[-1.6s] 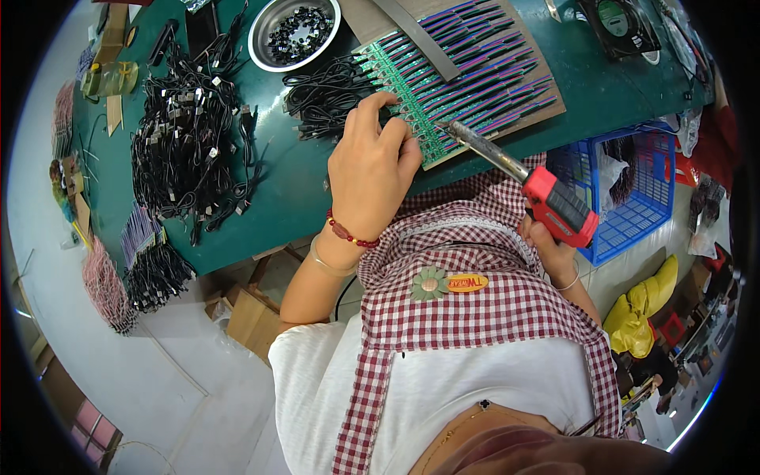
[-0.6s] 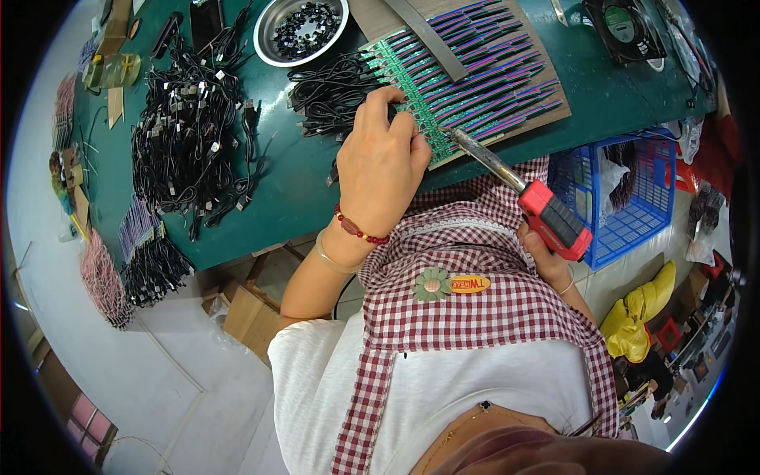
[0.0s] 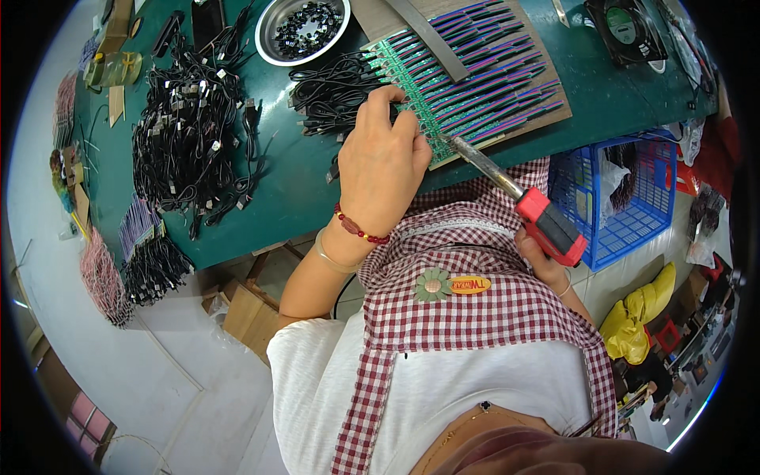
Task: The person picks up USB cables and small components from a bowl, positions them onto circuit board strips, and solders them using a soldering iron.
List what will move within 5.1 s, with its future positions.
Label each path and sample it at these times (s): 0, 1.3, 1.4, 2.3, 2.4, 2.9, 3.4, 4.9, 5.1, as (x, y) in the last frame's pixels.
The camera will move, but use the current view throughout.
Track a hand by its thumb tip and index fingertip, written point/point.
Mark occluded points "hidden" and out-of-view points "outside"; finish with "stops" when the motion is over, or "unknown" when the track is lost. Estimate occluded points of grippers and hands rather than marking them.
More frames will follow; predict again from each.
red soldering gun: (538, 215) (578, 170) (583, 170) (503, 100) (502, 105) (482, 108) (502, 107) (508, 103) (517, 108)
black USB cable: hidden (224, 184) (219, 182) (418, 190) (420, 188) (427, 187) (437, 186) (435, 189) (435, 192)
left hand: (413, 137)/(408, 134) (264, 153)/(253, 147) (259, 149)/(254, 148) (428, 179)/(418, 181) (429, 178)/(422, 178) (444, 174)/(437, 176) stops
right hand: (516, 244)/(518, 233) (560, 196)/(553, 170) (565, 198)/(556, 169) (460, 162)/(466, 138) (463, 166)/(468, 144) (473, 161)/(479, 141) (468, 155)/(477, 136) (469, 164)/(470, 150) (470, 160)/(470, 153)

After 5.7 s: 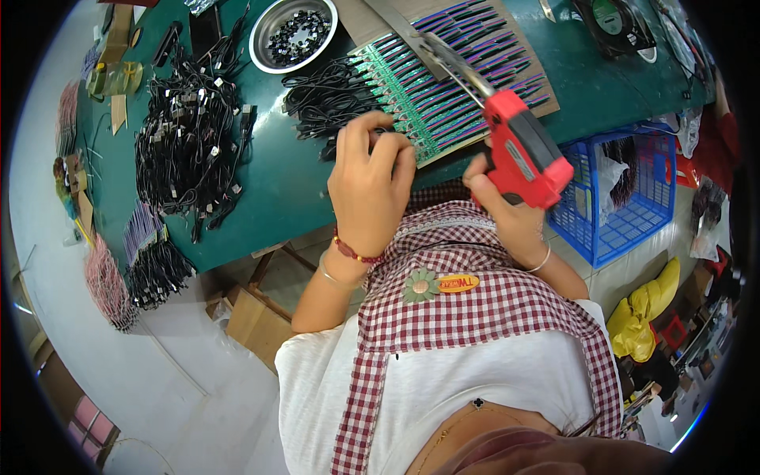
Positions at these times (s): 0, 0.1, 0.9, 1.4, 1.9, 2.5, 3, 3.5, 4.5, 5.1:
red soldering gun: (517, 135) (535, 155) (536, 211) (538, 212) (538, 214) (541, 216) (572, 192) hidden (496, 89) (483, 101)
black USB cable: (374, 142) (379, 135) (331, 164) (331, 165) (330, 164) (332, 166) (345, 165) stops
black USB cable: hidden hidden hidden hidden hidden hidden hidden (222, 154) (436, 163) (429, 176)
left hand: (404, 150)/(401, 147) (406, 147)/(401, 145) (406, 147)/(403, 145) (408, 146)/(405, 143) (406, 146)/(404, 141) (408, 144)/(408, 136) (396, 146)/(392, 133) (247, 160)/(234, 150) (422, 163)/(417, 164) (430, 174)/(422, 173)
right hand: (475, 181)/(481, 147) (498, 193)/(504, 163) (513, 240)/(516, 232) (513, 242)/(515, 231) (515, 243)/(517, 232) (517, 245)/(519, 235) (546, 218)/(541, 189) unknown

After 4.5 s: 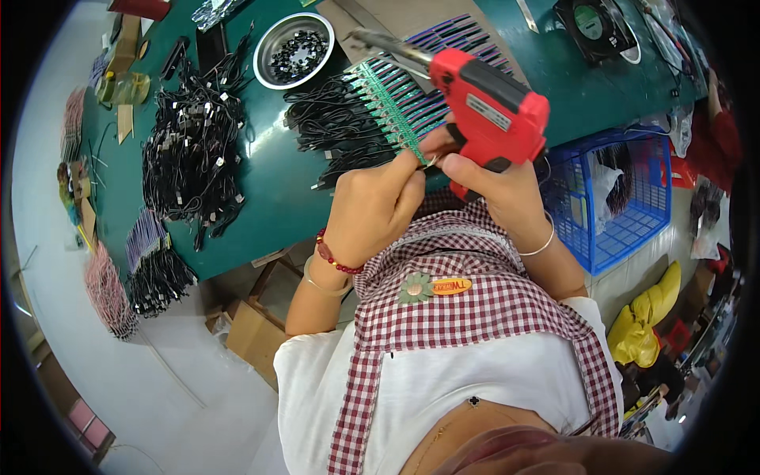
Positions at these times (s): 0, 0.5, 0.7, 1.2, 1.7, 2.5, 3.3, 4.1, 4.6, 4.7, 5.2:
red soldering gun: (477, 99) (467, 110) (532, 95) (478, 114) (472, 121) (537, 215) (538, 221) (531, 228) (541, 226) (551, 218) (536, 59)
black USB cable: (425, 170) (420, 183) (391, 185) (409, 189) (418, 198) (393, 156) (393, 153) (389, 149) (389, 148) (390, 147) (386, 163)
left hand: (412, 171)/(408, 172) (421, 182)/(413, 181) (412, 175)/(403, 177) (424, 180)/(415, 178) (426, 190)/(422, 186) (405, 167)/(400, 165) (407, 168)/(399, 167) (407, 168)/(400, 165) (406, 168)/(400, 166) (406, 168)/(400, 166) (391, 172)/(387, 154)
right hand: (454, 159)/(450, 140) (470, 145)/(478, 123) (492, 139)/(493, 126) (445, 173)/(448, 156) (447, 182)/(447, 160) (516, 244)/(518, 233) (517, 251)/(518, 240) (514, 251)/(516, 242) (517, 251)/(517, 246) (525, 245)/(523, 230) (531, 87)/(500, 65)

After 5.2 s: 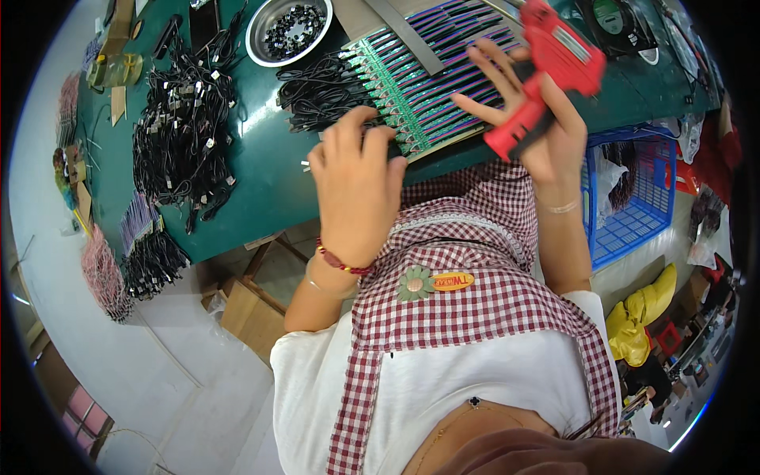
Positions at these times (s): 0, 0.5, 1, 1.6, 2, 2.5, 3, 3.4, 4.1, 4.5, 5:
red soldering gun: (557, 47) (502, 23) (497, 39) (489, 36) (502, 32) (521, 27) (547, 37) (554, 44) (521, 38) (528, 41) (538, 44)
green circuit board strip with purple wires: (427, 81) (427, 81) (406, 92) (414, 85) (411, 84) (275, 172) (125, 251) (140, 225) stops
green circuit board strip with purple wires: hidden hidden hidden hidden hidden (373, 155) (373, 155) (373, 155) (422, 83) (417, 86) (413, 84)
black USB cable: (386, 147) (386, 147) (351, 179) (372, 181) (360, 193) hidden hidden hidden hidden hidden hidden
left hand: (391, 157)/(387, 138) (370, 59)/(343, 42) (359, 68)/(339, 65) (372, 63)/(346, 69) (360, 64)/(362, 66) (213, 164)/(210, 142) (113, 276)/(115, 273) (129, 253)/(127, 259) (393, 56)/(366, 67) (387, 56)/(368, 65) (382, 54)/(367, 66)
right hand: (549, 77)/(517, 50) (482, 55)/(466, 33) (473, 72)/(461, 48) (464, 69)/(456, 47) (493, 52)/(476, 39) (516, 51)/(492, 30) (540, 63)/(516, 42) (540, 64)/(516, 38) (502, 66)/(490, 46) unknown

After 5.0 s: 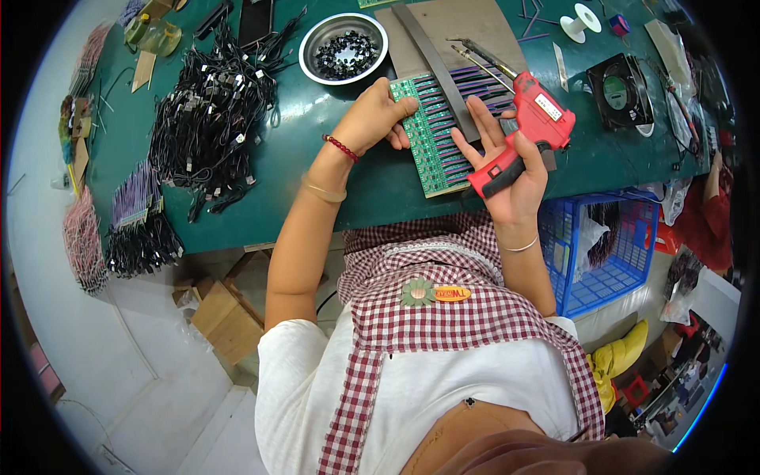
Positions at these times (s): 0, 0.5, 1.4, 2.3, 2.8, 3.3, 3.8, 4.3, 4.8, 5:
red soldering gun: (552, 116) (559, 120) (580, 124) (496, 144) (546, 139) (515, 140) (503, 144) (504, 152) (503, 147) (506, 153)
small black component: hidden hidden (407, 87) (454, 191) (384, 98) (392, 92) stops
left hand: (418, 98)/(401, 104) (384, 78)/(375, 86) (396, 88)/(406, 87) (447, 185)/(441, 192) (382, 100)/(381, 107) (392, 98)/(386, 105) stops

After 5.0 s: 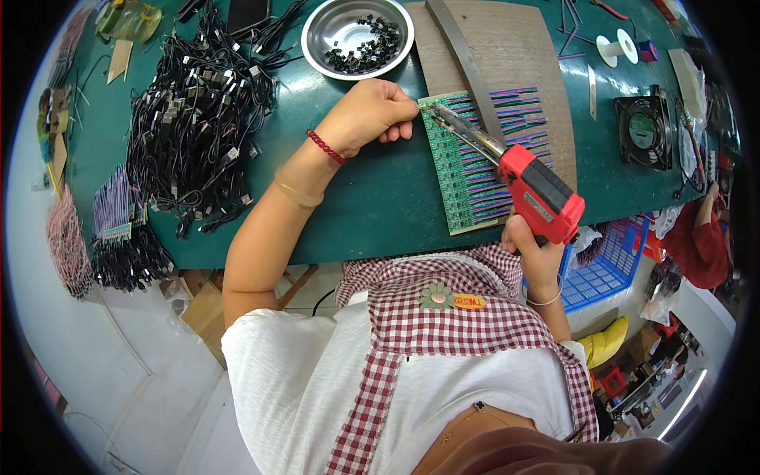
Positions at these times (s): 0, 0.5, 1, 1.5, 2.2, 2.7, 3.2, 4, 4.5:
red soldering gun: (532, 186) (543, 184) (588, 178) (604, 171) (575, 169) (542, 175) (571, 177) (530, 191) (531, 190)
small black component: hidden hidden hidden (358, 39) (480, 204) (493, 215) (419, 124) (419, 118) (420, 117)
left hand: (415, 109)/(409, 118) (417, 109)/(410, 118) (361, 42)/(353, 35) (352, 38)/(345, 35) (475, 202)/(468, 199) (486, 215)/(484, 207) (418, 125)/(412, 134) (416, 120)/(405, 126) (415, 120)/(404, 126)
right hand: (504, 221)/(512, 209) (514, 218)/(521, 207) (568, 211)/(556, 181) (586, 203)/(569, 171) (534, 211)/(534, 173) (495, 219)/(501, 209) (536, 212)/(531, 203) (507, 228)/(514, 208) (507, 224)/(514, 203)

